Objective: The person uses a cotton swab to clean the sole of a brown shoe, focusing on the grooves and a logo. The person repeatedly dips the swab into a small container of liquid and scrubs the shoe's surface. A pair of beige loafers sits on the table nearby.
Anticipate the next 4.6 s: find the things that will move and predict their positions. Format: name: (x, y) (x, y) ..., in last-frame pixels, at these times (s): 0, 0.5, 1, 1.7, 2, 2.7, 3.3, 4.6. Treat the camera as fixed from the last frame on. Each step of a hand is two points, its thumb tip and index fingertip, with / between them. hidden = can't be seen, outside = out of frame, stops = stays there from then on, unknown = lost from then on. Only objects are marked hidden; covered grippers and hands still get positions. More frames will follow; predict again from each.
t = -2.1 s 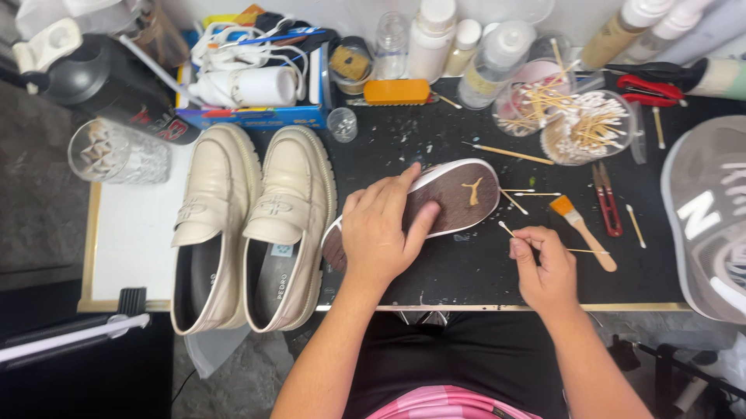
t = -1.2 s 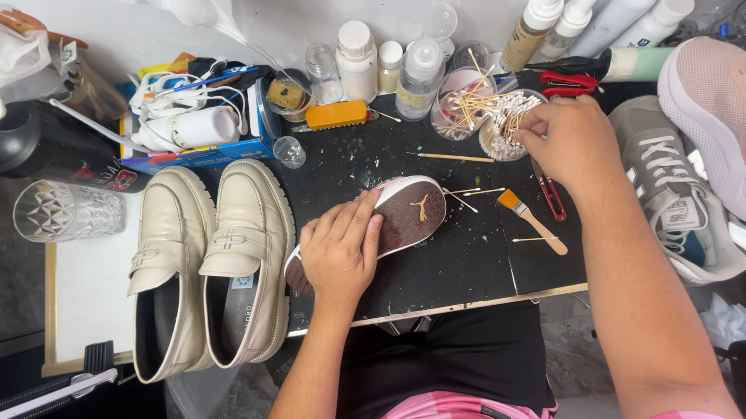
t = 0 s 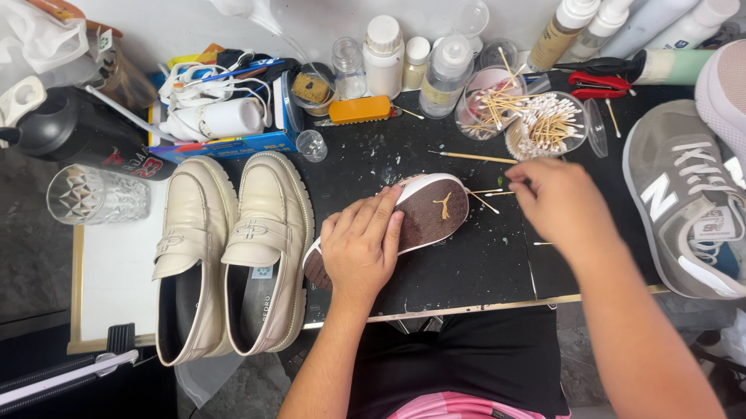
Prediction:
wooden cotton swab: (500, 193) (501, 188) (475, 210) (493, 29) (483, 11) (471, 17) (473, 9) (483, 190)
left hand: (398, 210)/(394, 186) (397, 210)/(394, 184) (396, 212)/(391, 184) (393, 209)/(390, 185) (386, 213)/(383, 188) (382, 211)/(378, 190) (381, 203)/(377, 186) (384, 205)/(378, 189)
right hand: (510, 185)/(509, 173) (513, 191)/(513, 189) (477, 210)/(475, 210) (472, 75)/(489, 38) (457, 58)/(468, 26) (453, 55)/(485, 44) (461, 57)/(473, 36) (494, 187)/(498, 196)

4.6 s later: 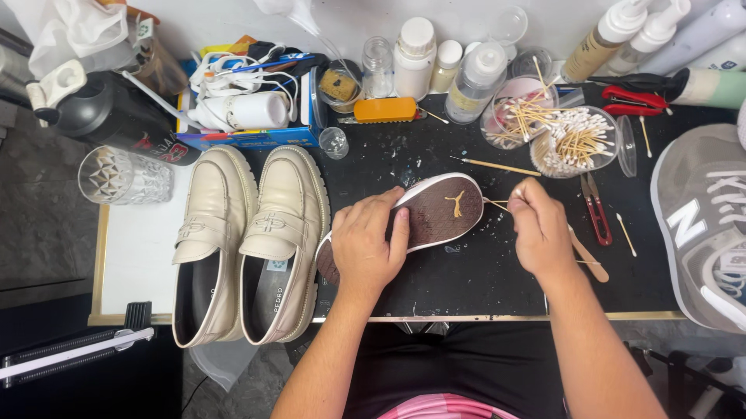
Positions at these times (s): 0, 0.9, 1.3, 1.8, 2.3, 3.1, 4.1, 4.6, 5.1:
wooden cotton swab: (504, 201) (532, 71) (521, 62) (487, 214) (479, 211) (472, 212) (475, 201) stops
right hand: (515, 199)/(518, 208) (532, 74)/(533, 74) (516, 68)/(518, 65) (469, 213)/(482, 212) (467, 212)/(477, 211) (456, 209)/(468, 213) (462, 200)/(475, 197) stops

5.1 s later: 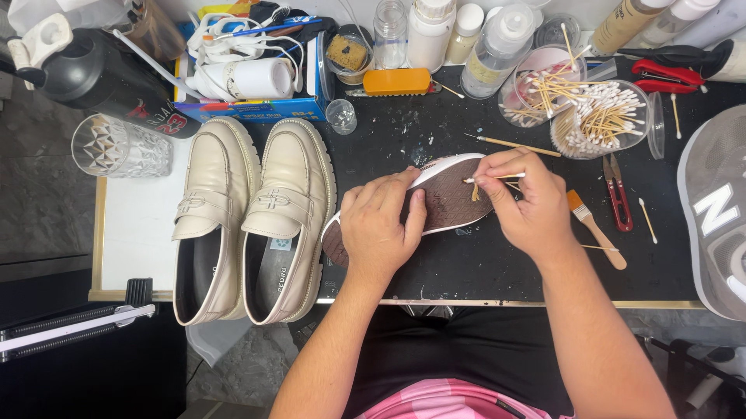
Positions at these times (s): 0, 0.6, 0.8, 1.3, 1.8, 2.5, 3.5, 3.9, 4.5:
wooden cotton swab: (495, 177) (518, 172) (510, 182) (511, 214) (504, 220) (488, 216) (496, 202) (488, 206) (500, 198)
right hand: (480, 177)/(493, 175) (503, 170)/(516, 166) (494, 179)/(507, 177) (496, 213)/(507, 210) (496, 220)/(495, 220) (496, 220)/(491, 219) (500, 209)/(498, 214) (496, 212)/(495, 220) (502, 206)/(500, 212)

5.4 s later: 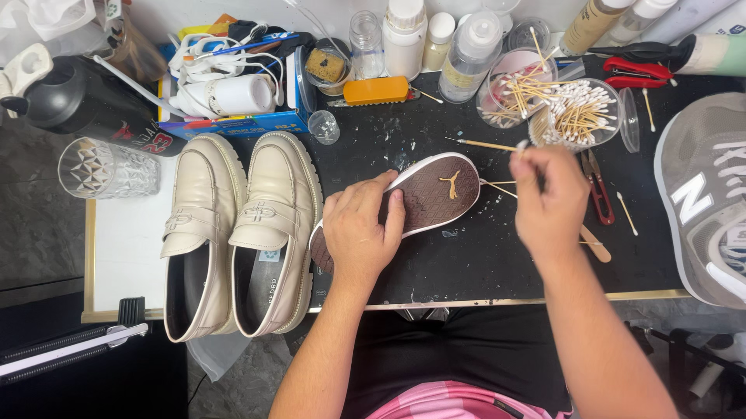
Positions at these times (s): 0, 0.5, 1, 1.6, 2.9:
wooden cotton swab: (521, 149) (516, 36) (508, 46) (472, 201) (471, 205)
right hand: (515, 159)/(518, 161) (513, 31)/(515, 35) (519, 46)/(520, 50) (482, 205)/(483, 200) (479, 213)/(484, 210)

